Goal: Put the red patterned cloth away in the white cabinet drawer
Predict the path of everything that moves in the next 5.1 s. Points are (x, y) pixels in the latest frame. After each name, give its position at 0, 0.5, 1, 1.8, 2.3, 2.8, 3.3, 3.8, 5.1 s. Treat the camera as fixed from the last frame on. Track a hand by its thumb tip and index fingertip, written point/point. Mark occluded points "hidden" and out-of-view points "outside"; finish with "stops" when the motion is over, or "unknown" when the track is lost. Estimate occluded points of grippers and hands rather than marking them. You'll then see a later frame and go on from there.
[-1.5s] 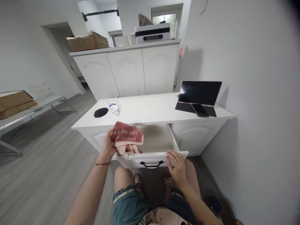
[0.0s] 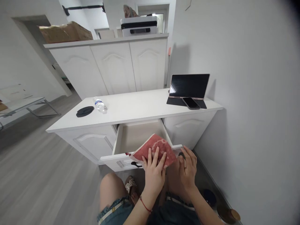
red patterned cloth: (154, 151) (168, 153) (148, 166) (127, 169) (166, 166) (174, 151) (142, 152) (113, 156) (137, 189)
white drawer with black handle: (142, 149) (142, 149) (142, 149) (142, 149) (142, 149) (142, 149) (142, 149) (142, 149) (140, 129)
left hand: (162, 165)/(167, 153) (171, 168)/(177, 158) (152, 177)/(155, 167) (138, 175)/(132, 166) (159, 175)/(160, 164) (175, 162)/(178, 151) (146, 163)/(150, 151) (116, 169)/(118, 156) (137, 193)/(136, 188)
right hand: (181, 159)/(180, 150) (185, 168)/(187, 164) (178, 165)/(177, 161) (147, 170)/(143, 164) (149, 174)/(145, 169) (151, 182)/(145, 176) (156, 185)/(150, 179) (148, 167)/(145, 160) (142, 134)/(141, 134)

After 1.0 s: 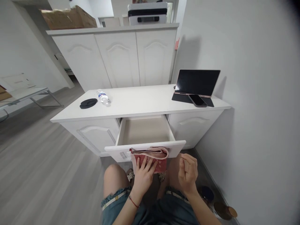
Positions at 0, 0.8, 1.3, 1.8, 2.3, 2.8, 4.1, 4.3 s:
red patterned cloth: (150, 160) (129, 161) (168, 162) (177, 147) (146, 146) (116, 148) (139, 181) (139, 181)
white drawer with black handle: (145, 142) (145, 142) (145, 142) (145, 142) (145, 142) (145, 142) (143, 124) (143, 124)
left hand: (154, 171)/(158, 161) (140, 168)/(134, 159) (161, 169)/(162, 159) (177, 157)/(181, 148) (149, 157)/(154, 146) (119, 161)/(121, 148) (139, 185)/(138, 180) (139, 185)/(138, 180)
right hand: (182, 161)/(181, 156) (150, 164)/(146, 158) (152, 168)/(148, 162) (155, 175)/(148, 169) (159, 179)/(154, 173) (151, 161)/(147, 154) (145, 129)/(144, 128) (145, 127)/(144, 127)

